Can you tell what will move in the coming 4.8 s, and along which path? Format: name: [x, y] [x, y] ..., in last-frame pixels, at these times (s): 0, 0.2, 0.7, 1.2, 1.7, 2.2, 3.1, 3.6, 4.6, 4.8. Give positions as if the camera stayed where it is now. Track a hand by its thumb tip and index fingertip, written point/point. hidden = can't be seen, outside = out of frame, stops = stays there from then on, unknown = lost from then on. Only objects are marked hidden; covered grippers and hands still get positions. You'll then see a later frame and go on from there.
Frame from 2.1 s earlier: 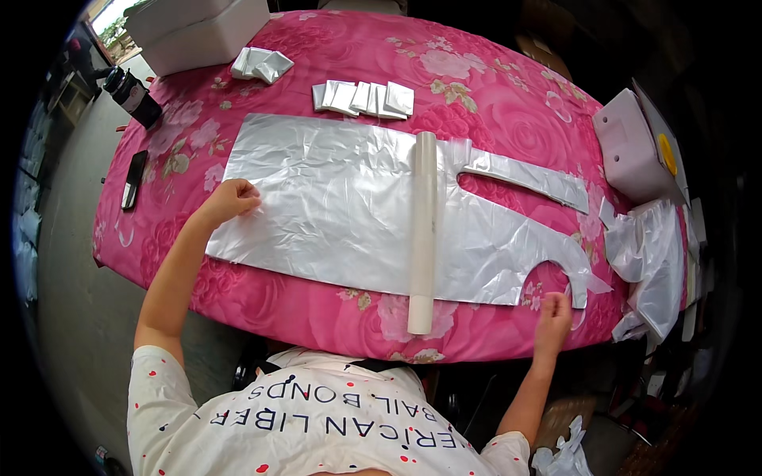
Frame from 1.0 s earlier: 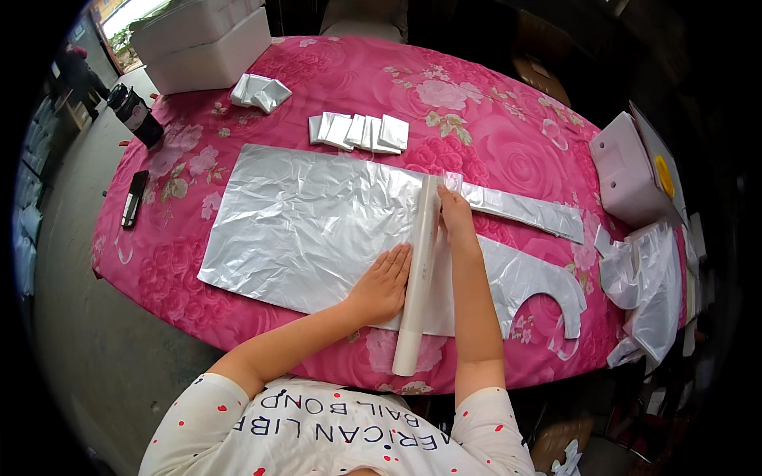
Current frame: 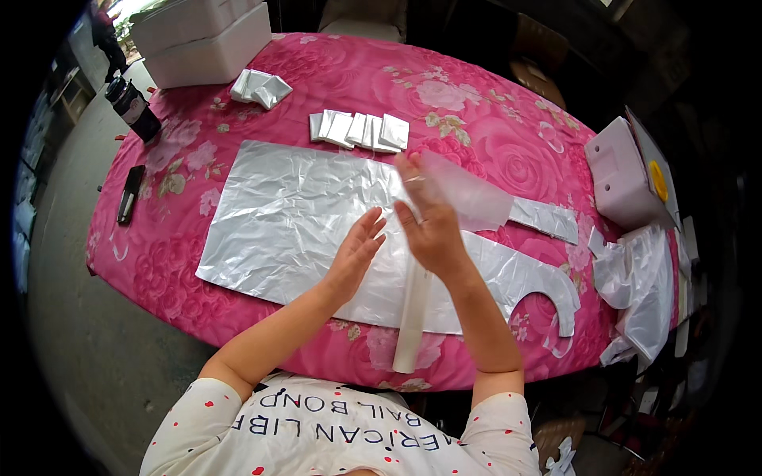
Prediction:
white plastic tube: [418, 274] [418, 274] [418, 274] [403, 266] [282, 239] [274, 237] [291, 243] [233, 238] [325, 256] [309, 311]
thin translucent plastic apron: [399, 236] [379, 235] [374, 237] [352, 228] [271, 221] [272, 216] [285, 225] [237, 213] [337, 233] [322, 291]
left hand: [382, 246]/[377, 210] [351, 229]/[345, 203] [245, 214]/[235, 200] [228, 213]/[220, 189] [185, 264]/[178, 249] [223, 202]/[204, 206] [237, 298]/[239, 292] [242, 321]/[211, 292] [296, 322]/[306, 325] [276, 356]/[292, 367]
right hand: [406, 204]/[407, 162] [348, 263]/[353, 193] [610, 250]/[601, 239] [372, 299]/[372, 263] [277, 264]/[271, 236] [254, 260]/[251, 233] [295, 284]/[287, 239] [214, 224]/[219, 191] [314, 228]/[325, 217] [383, 202]/[382, 202]

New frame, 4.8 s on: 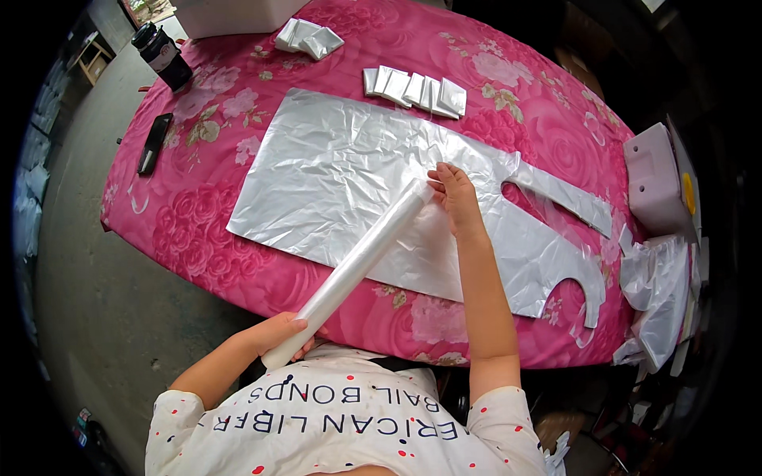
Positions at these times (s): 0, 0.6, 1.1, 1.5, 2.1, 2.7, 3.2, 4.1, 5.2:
white plastic tube: [349, 274] [341, 285] [307, 331] [411, 226] [414, 228] [422, 255] [427, 171] stops
thin translucent plastic apron: [367, 252] [356, 265] [434, 225] [422, 221] [421, 214] [411, 235] [407, 240] [404, 279] [418, 223]
left hand: [310, 320]/[324, 332] [296, 338]/[312, 345] [248, 360]/[258, 346] [386, 273]/[397, 237] [391, 331]/[414, 280] [399, 346]/[411, 293] [377, 335]/[392, 320] [387, 262]/[402, 235] [391, 252]/[406, 230]
right hand: [438, 166]/[435, 166] [423, 196]/[425, 195] [490, 164]/[490, 165] [458, 160]/[459, 160] [436, 247]/[436, 214] [448, 269]/[441, 241] [434, 235]/[420, 216] [421, 255]/[418, 246] [433, 236]/[422, 217]

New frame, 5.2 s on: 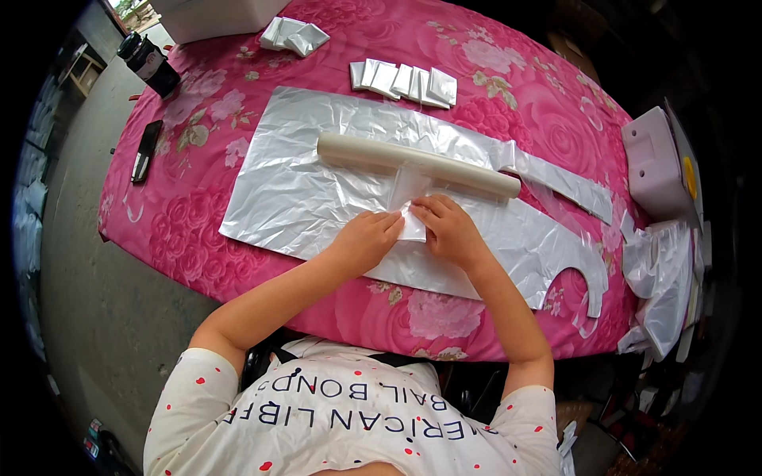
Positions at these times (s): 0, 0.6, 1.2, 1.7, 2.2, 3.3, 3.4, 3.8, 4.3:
white plastic tube: [420, 164] [420, 164] [420, 164] [420, 164] [420, 164] [420, 164] [420, 164] [454, 191] [473, 232]
thin translucent plastic apron: [411, 218] [398, 245] [401, 238] [400, 230] [305, 283] [463, 92] stops
left hand: [386, 248]/[400, 225] [379, 256]/[382, 228] [404, 250]/[402, 204] [411, 264]/[387, 205] [296, 322]/[315, 327] [330, 292]/[332, 271] [328, 291]/[330, 269] [373, 300]/[381, 281] [468, 276]/[475, 222]
right hand: [428, 230]/[415, 211] [413, 257]/[413, 250] [410, 237]/[415, 247] [412, 232]/[421, 214] [276, 292]/[286, 248] [462, 99]/[474, 95] [462, 99]/[474, 92] [490, 257]/[497, 225] [516, 256]/[530, 232]

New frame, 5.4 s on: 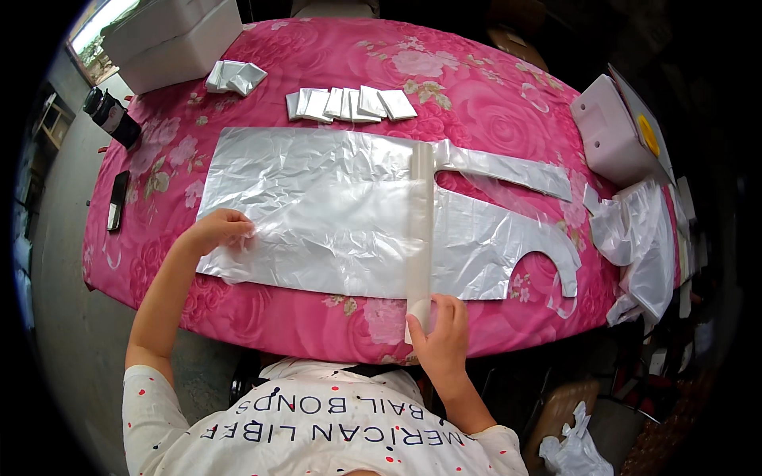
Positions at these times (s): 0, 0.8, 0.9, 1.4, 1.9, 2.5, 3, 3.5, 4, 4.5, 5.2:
white plastic tube: [420, 242] [419, 247] [422, 248] [424, 247] [424, 247] [422, 249] [345, 226] [225, 215] [237, 215] [294, 231] [296, 298]
thin translucent plastic apron: [381, 217] [380, 214] [382, 213] [386, 211] [368, 200] [354, 204] [326, 203] [228, 197] [242, 188] [303, 201] [314, 263]
left hand: [251, 227]/[252, 233] [404, 253]/[407, 219] [406, 252]/[409, 218] unknown
right hand: [414, 315]/[435, 296] [410, 291]/[430, 301] [418, 233]/[433, 258] [530, 160]/[524, 149] [262, 193]/[266, 177] [427, 262]/[433, 234] [281, 326]/[268, 299] [214, 256]/[205, 227] [224, 179]/[232, 174] [287, 186]/[294, 185] [376, 171]/[375, 168]

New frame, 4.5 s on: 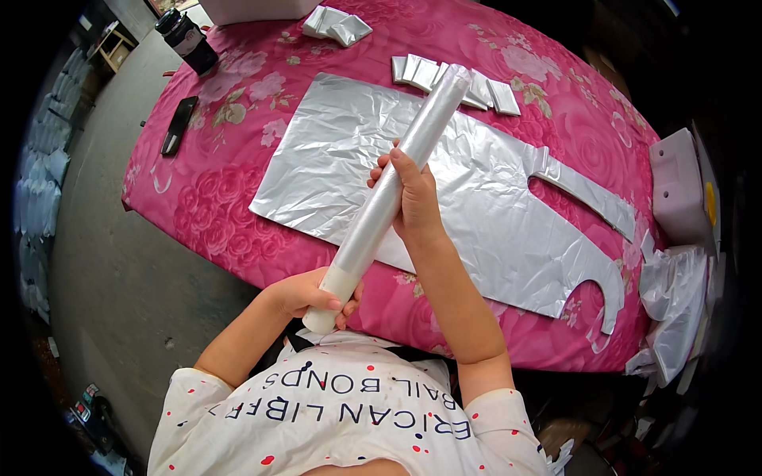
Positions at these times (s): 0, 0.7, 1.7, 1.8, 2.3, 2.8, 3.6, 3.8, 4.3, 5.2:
white plastic tube: [387, 198] [358, 265] [310, 319] [338, 315] [425, 219] [428, 222] [445, 222] [465, 169] stops
thin translucent plastic apron: [402, 169] [389, 235] [487, 218] [475, 216] [438, 213] [438, 219] [436, 232] [437, 228] [425, 267] [435, 233]
left hand: [341, 306]/[363, 295] [330, 310]/[329, 310] [273, 341]/[283, 326] [275, 325]/[289, 302] [408, 292]/[432, 264] unknown
right hand: [394, 150]/[394, 149] [474, 157]/[472, 154] [552, 178]/[550, 185] [543, 174]/[541, 180] [472, 153]/[474, 156] [449, 226]/[453, 192] [466, 246]/[464, 214] [482, 186]/[482, 159] [439, 282]/[422, 262] [450, 237]/[447, 242]

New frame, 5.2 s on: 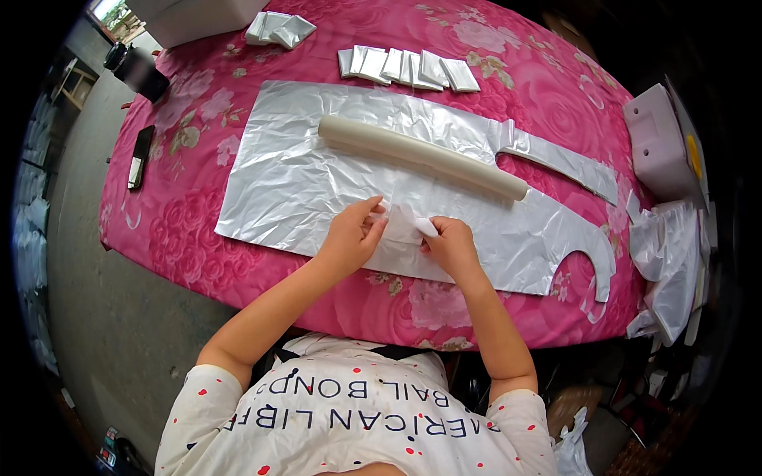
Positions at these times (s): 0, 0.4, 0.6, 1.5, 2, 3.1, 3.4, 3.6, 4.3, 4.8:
thin translucent plastic apron: [404, 226] [409, 215] [409, 210] [405, 245] [400, 214] [396, 203] [312, 282] [282, 313] [472, 82] [468, 80]
left hand: [383, 230]/[383, 200] [402, 265]/[401, 219] [400, 261]/[402, 215] [385, 259]/[397, 222] [390, 230]/[367, 184] [334, 308]/[343, 301] [299, 329]/[311, 331] [297, 335]/[304, 341] [321, 316]/[331, 304] [342, 297]/[350, 280]
right hand: [420, 227]/[418, 233] [417, 225]/[433, 212] [416, 231]/[415, 201] [422, 246]/[417, 239] [416, 221]/[421, 231] [368, 222]/[377, 182] [285, 304]/[288, 261] [279, 335]/[267, 302] [481, 81]/[482, 81] [449, 183]/[458, 159]

